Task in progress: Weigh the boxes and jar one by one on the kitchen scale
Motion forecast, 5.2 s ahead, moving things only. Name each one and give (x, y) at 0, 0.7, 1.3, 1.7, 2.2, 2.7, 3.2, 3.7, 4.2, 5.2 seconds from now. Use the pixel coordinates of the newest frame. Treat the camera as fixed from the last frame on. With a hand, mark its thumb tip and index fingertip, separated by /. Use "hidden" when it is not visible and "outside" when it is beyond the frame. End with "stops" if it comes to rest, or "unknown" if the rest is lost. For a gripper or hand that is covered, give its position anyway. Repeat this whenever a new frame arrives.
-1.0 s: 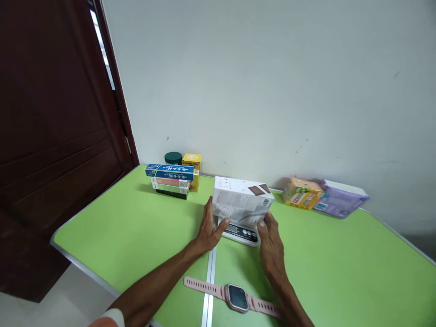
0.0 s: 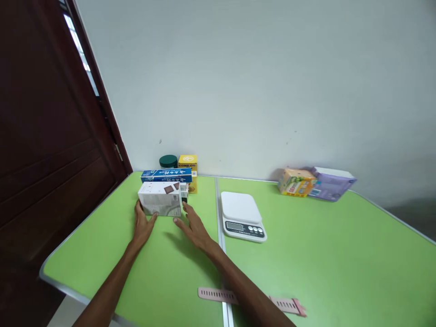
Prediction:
orange tissue pack: (296, 183) (296, 183) (299, 180) (309, 195) (244, 198) (243, 199) (243, 199) (228, 199) (147, 216) (146, 214)
left hand: (156, 212)/(141, 199) (328, 228)/(288, 203) (306, 191)/(291, 179) (302, 208)/(293, 193) (246, 211)/(235, 194) (216, 201)/(208, 194) (243, 214)/(222, 191) (235, 212)/(221, 193) (150, 226)/(143, 209) (295, 237)/(276, 206)
right hand: (175, 220)/(179, 201) (345, 214)/(338, 212) (314, 186)/(313, 182) (326, 205)/(316, 202) (260, 208)/(254, 203) (287, 216)/(280, 214) (273, 208)/(269, 199) (235, 210)/(239, 191) (152, 229)/(155, 206) (331, 220)/(334, 216)

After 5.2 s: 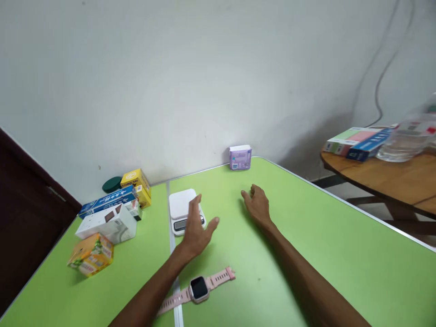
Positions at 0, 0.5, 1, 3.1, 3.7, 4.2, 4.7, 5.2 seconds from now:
purple tissue pack: (240, 157) (240, 157) (243, 161) (180, 202) (139, 226) (118, 246) stops
left hand: (214, 217)/(200, 197) (246, 178)/(225, 168) (251, 174)/(231, 161) unknown
right hand: (242, 190)/(247, 185) (255, 161)/(260, 162) unknown

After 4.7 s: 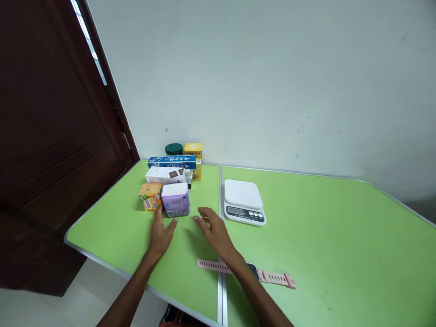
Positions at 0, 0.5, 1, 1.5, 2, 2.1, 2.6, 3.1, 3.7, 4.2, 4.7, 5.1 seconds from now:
orange tissue pack: (151, 196) (150, 197) (136, 216) (210, 206) (246, 186) (245, 186) (245, 186) (244, 185) (330, 198) (322, 175) (319, 171) (319, 171)
left hand: (173, 218)/(162, 204) (155, 203)/(150, 190) (141, 224)/(133, 213) (216, 221)/(203, 201) (249, 195)/(237, 183) (248, 195)/(237, 183) (222, 203)/(212, 191) (246, 195)/(236, 178) (321, 206)/(307, 192) (315, 184)/(308, 174) (324, 187)/(303, 168) (289, 245)/(279, 206)
right hand: (196, 217)/(194, 213) (145, 230)/(157, 206) (139, 241)/(150, 212) (219, 228)/(227, 205) (253, 194)/(257, 183) (253, 194)/(256, 183) (291, 217)/(286, 213) (253, 194)/(256, 181) (330, 203)/(345, 194) (304, 189)/(331, 182) (304, 186)/(327, 180) (281, 194)/(286, 190)

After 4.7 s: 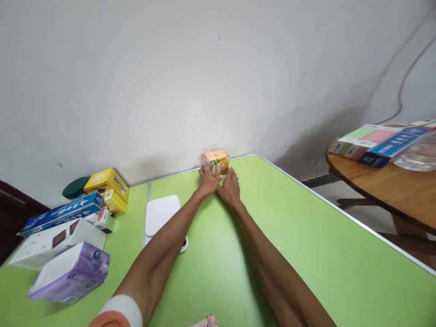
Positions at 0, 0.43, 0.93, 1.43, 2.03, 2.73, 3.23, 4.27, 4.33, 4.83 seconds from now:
purple tissue pack: (71, 273) (71, 273) (73, 273) (117, 230) (157, 212) (167, 198) (195, 168) (202, 164) stops
left hand: (225, 178)/(209, 163) (175, 302)/(163, 246) (56, 293)/(45, 279) (110, 260)/(110, 234) (139, 238)/(130, 219) (166, 211)/(157, 193) (199, 176)/(188, 167) (200, 200)/(188, 180) (190, 215)/(180, 192) (27, 260)/(6, 262)
right hand: (214, 180)/(229, 167) (188, 207)/(198, 194) unknown

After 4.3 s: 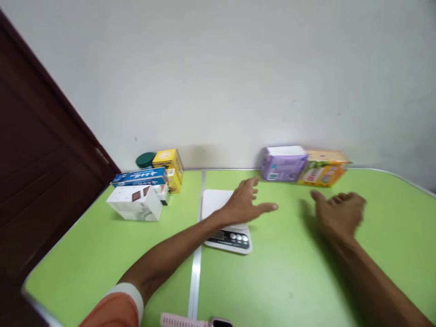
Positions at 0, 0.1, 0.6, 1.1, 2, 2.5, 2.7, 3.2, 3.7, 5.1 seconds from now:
white box with brown pictures: (136, 203) (136, 203) (136, 203) (131, 210) (220, 206) (220, 206) (220, 206) (263, 195) (314, 177) (308, 176)
left hand: (283, 207)/(261, 178) (267, 221)/(250, 190) (113, 204)/(100, 200) (111, 209)/(119, 203) (182, 218)/(174, 200) (187, 225)/(179, 205) (201, 227)/(186, 196) (239, 210)/(229, 180) (296, 193)/(276, 169) (117, 181)/(117, 180)
right hand: (310, 186)/(333, 188) (307, 193)/(327, 195) (146, 209)/(154, 193) (128, 217)/(148, 191) (279, 220)/(277, 210) unknown

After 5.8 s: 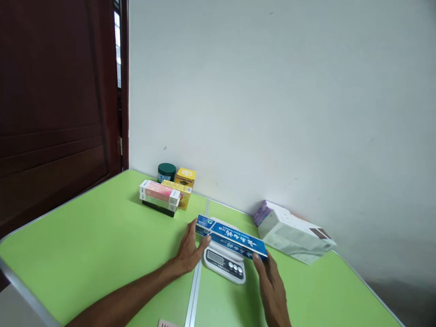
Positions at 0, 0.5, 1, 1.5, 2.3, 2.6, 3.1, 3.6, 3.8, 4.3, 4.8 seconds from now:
blue toothpaste box: (231, 239) (230, 237) (240, 238) (303, 271) (293, 257) stops
pink and white slim box: (160, 192) (160, 192) (160, 192) (160, 192) (160, 192) (160, 192) (161, 190) (204, 212) (229, 237) (229, 238) (233, 240)
left hand: (208, 235)/(200, 216) (201, 234)/(189, 216) (214, 246)/(205, 220) (301, 282)/(263, 241) (245, 262)/(234, 227) (167, 220)/(157, 203) (148, 185)/(145, 182) (187, 216)/(179, 202) (212, 240)/(202, 222) (199, 233)/(191, 218) (216, 250)/(207, 224)
right hand: (255, 252)/(259, 243) (273, 266)/(269, 260) (277, 267)/(275, 255) (362, 299)/(350, 294) (332, 279)/(341, 286) (292, 266)/(296, 262) (172, 195)/(180, 193) (225, 221)/(232, 214) (252, 249)/(256, 242) (272, 271)/(267, 264) (261, 262)/(262, 249)

